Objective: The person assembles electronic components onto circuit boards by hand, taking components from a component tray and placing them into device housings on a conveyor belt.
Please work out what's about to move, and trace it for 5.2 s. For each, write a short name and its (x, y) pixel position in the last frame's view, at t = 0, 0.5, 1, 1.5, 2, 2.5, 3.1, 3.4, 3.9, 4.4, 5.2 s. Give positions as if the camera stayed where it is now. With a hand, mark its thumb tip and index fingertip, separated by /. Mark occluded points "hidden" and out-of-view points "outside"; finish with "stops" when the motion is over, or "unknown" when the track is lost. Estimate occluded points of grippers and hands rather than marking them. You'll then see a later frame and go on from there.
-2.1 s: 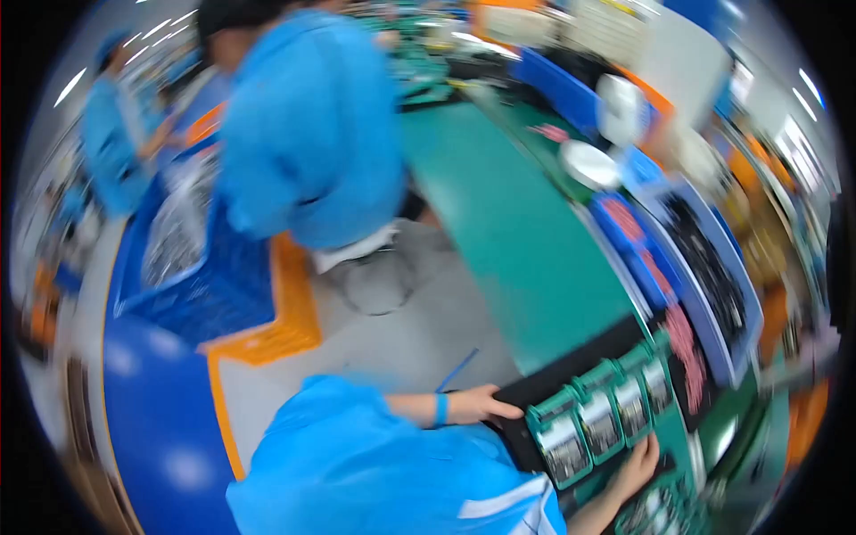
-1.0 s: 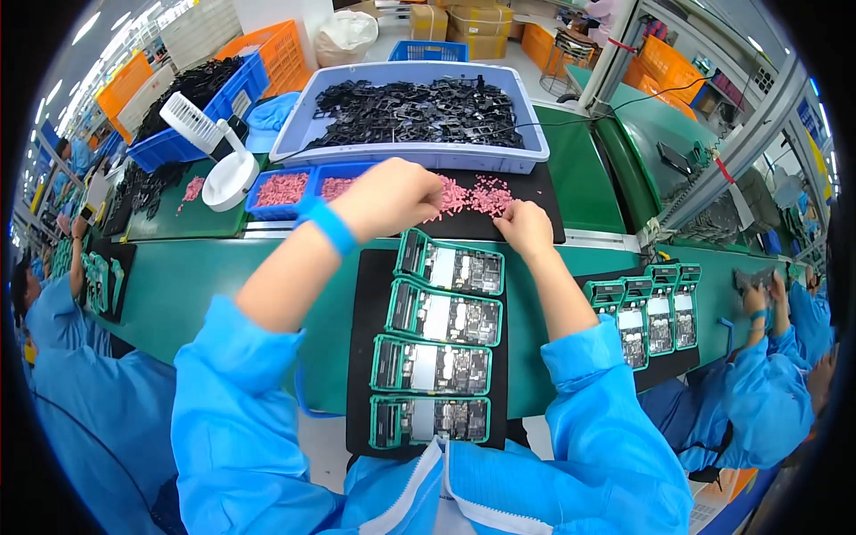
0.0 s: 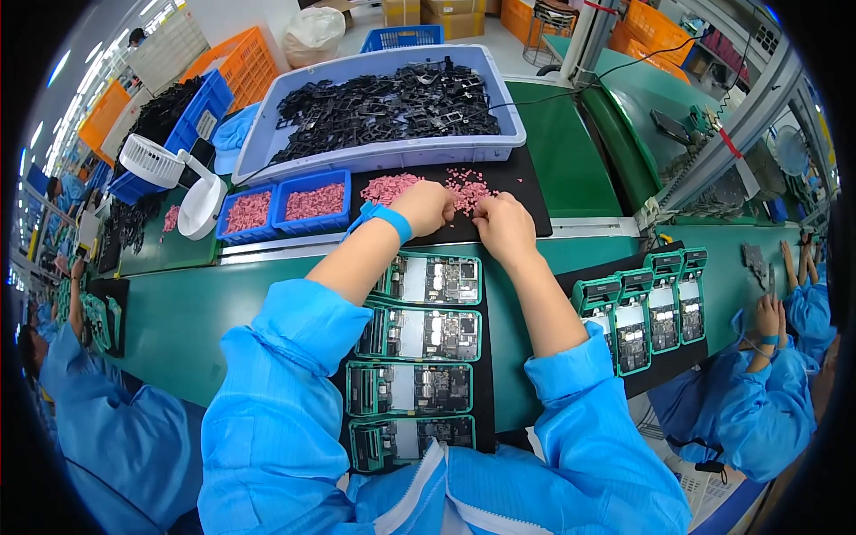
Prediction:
left hand: (441, 223)/(445, 217) (447, 224)/(444, 222) (443, 261)/(441, 258) (461, 295)/(458, 293) (442, 253)/(444, 253) (444, 257)/(445, 256) (451, 261)/(457, 256) (452, 263)/(457, 260) (457, 213)/(459, 210) (457, 208)/(455, 207) (450, 285)/(447, 283)
right hand: (480, 219)/(482, 215) (485, 234)/(489, 227) (491, 336)/(498, 334) (493, 340)/(500, 338) (487, 342)/(494, 340) (486, 348)/(490, 345) (465, 309)/(468, 307) (467, 312)/(471, 312) (476, 311)/(472, 305) (477, 215)/(482, 212) (497, 337)/(502, 338)

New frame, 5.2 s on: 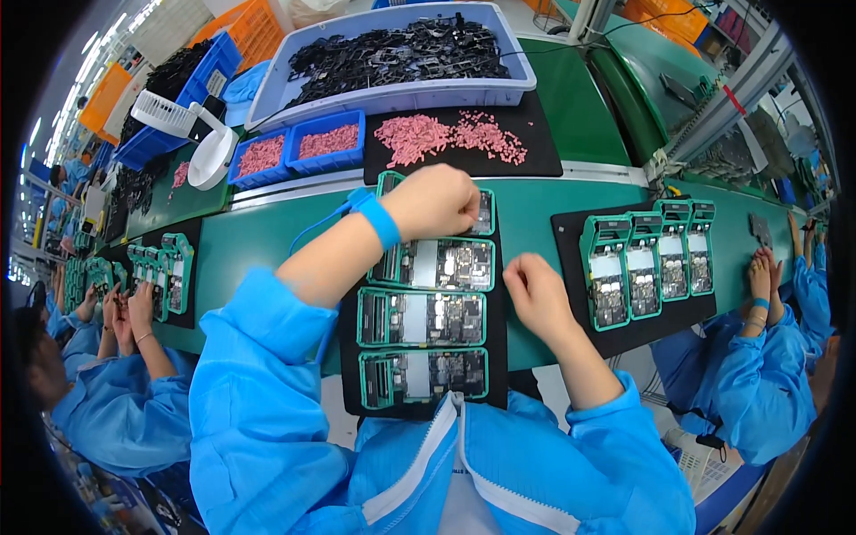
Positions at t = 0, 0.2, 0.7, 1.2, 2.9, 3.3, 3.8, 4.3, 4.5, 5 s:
left hand: (464, 218)/(461, 216) (463, 278)/(457, 274) (455, 292)/(449, 289) (462, 293)/(455, 290) (436, 156)/(432, 149) (433, 161)/(428, 159) (463, 219)/(461, 218) (462, 217)/(459, 216) (458, 217)/(460, 215) (458, 229)/(463, 219)
right hand: (510, 274)/(515, 275) (505, 303)/(509, 302) (507, 300)/(508, 297) (507, 304)/(511, 302) (465, 153)/(464, 152) (454, 150)/(452, 144) (507, 253)/(512, 252) (505, 270)/(509, 267) (507, 270)/(511, 268) (496, 260)/(500, 259)

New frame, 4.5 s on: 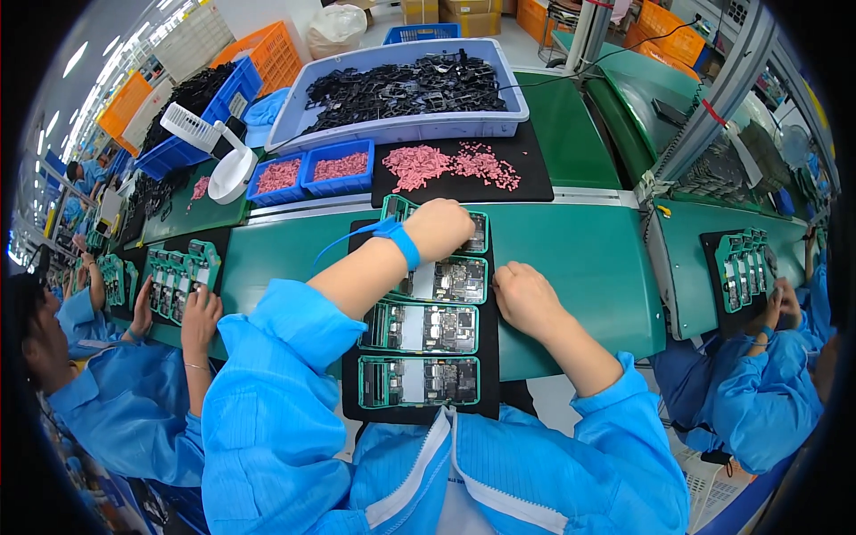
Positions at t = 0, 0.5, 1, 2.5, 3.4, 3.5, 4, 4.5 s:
black tray with four green device housings: (423, 305) (423, 305) (423, 305) (429, 312) (637, 289) (629, 284) (637, 283) (637, 283)
black tray with four green device housings: (183, 278) (183, 278) (183, 278) (246, 306) (285, 307) (306, 316) (387, 329) (434, 322)
left hand: (455, 238)/(456, 236) (454, 249)/(459, 240) (379, 297)/(392, 237) (198, 270)/(181, 268) (232, 270)/(212, 273) (244, 279)/(224, 282) (310, 395)/(310, 382) (374, 420)/(399, 421)
right hand: (500, 287)/(504, 285) (489, 276)/(492, 276) (472, 288)/(476, 286) (480, 242)/(488, 228) (702, 310)/(707, 313) (705, 306)/(716, 312) (515, 268)/(504, 259) (502, 217)/(481, 207)

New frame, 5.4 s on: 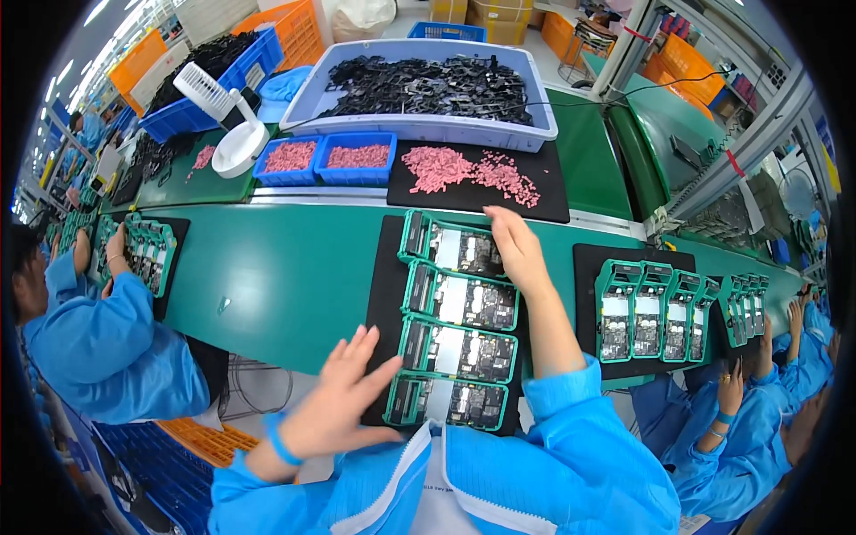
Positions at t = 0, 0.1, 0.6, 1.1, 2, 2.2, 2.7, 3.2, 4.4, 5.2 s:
left hand: (394, 430)/(400, 364) (365, 419)/(373, 362) (488, 187)/(486, 183) (502, 196)/(500, 193) (495, 200)/(493, 197) (495, 203)/(493, 201) (485, 232)/(483, 230) (481, 238)/(480, 237) (492, 214)/(494, 212) (496, 199)/(496, 201)
right hand: (491, 221)/(484, 216) (510, 228)/(497, 221) (512, 199)/(515, 197) (521, 209)/(524, 208) (521, 250)/(522, 248) (520, 251)/(522, 250) (520, 251)/(522, 249) (520, 249)/(522, 247) (507, 304)/(505, 299) (545, 199)/(545, 200)

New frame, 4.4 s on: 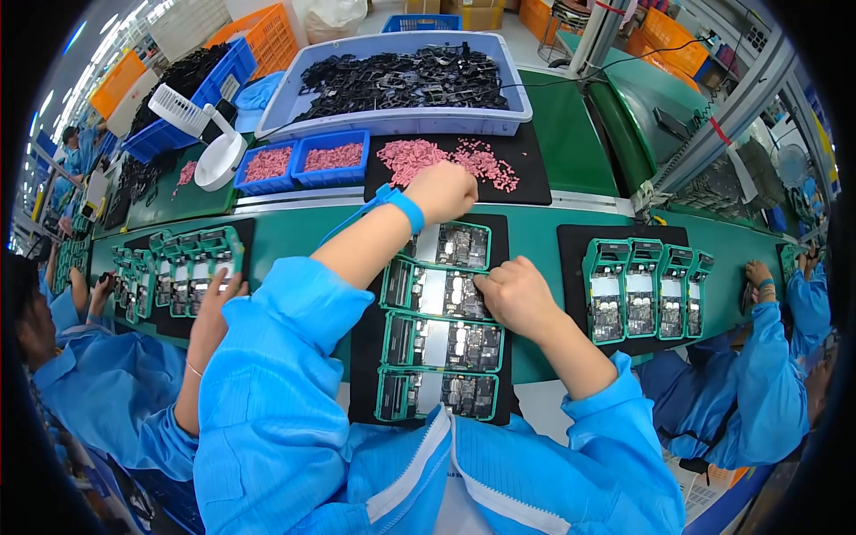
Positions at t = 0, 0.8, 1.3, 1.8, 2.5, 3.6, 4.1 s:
left hand: (467, 203)/(470, 201) (473, 187)/(473, 189) (473, 188)/(471, 189) (465, 265)/(462, 263) (469, 326)/(470, 321) (464, 333)/(462, 331) (448, 243)/(452, 240)
right hand: (490, 293)/(487, 288) (523, 183)/(524, 184) (516, 190)/(519, 192) (512, 238)/(515, 240) (508, 314)/(508, 312) (484, 387)/(482, 379) (493, 326)/(491, 321)

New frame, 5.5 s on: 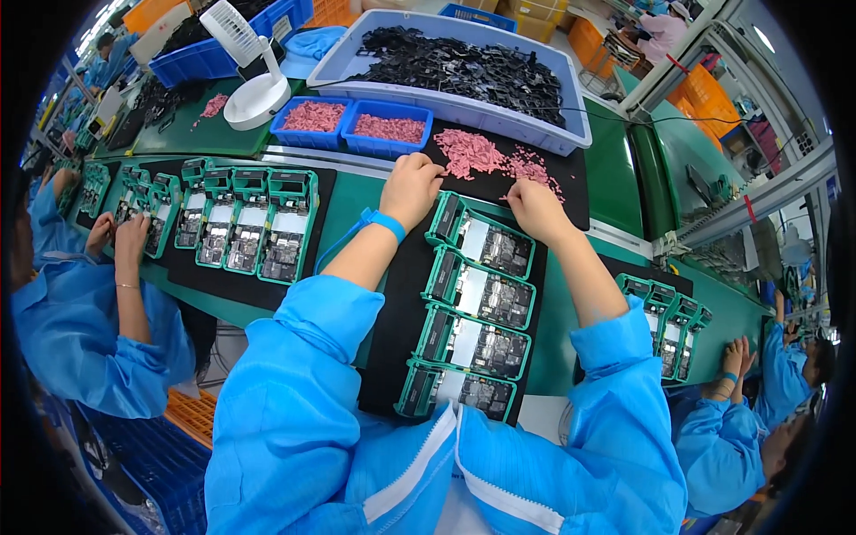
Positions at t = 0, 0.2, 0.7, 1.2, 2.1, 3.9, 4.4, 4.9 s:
black tray with four green device housings: (468, 314) (468, 314) (468, 314) (468, 314) (468, 314) (617, 334) (632, 340) (632, 340)
black tray with four green device housings: (144, 211) (144, 211) (144, 211) (144, 211) (144, 211) (144, 211) (144, 211) (291, 209)
left hand: (438, 180)/(440, 171) (437, 181)/(441, 172) (431, 194)/(431, 181) (402, 223)/(406, 208) (393, 270)/(388, 250) (500, 200)/(500, 197) (495, 240)/(491, 229) (211, 209)/(183, 208)
right hand: (510, 194)/(513, 197) (509, 187)/(512, 190) (521, 248)/(522, 246) (517, 261)/(516, 260) (534, 262)/(518, 249) (681, 366)/(676, 374) (639, 315)/(653, 300) (357, 267)/(367, 247)

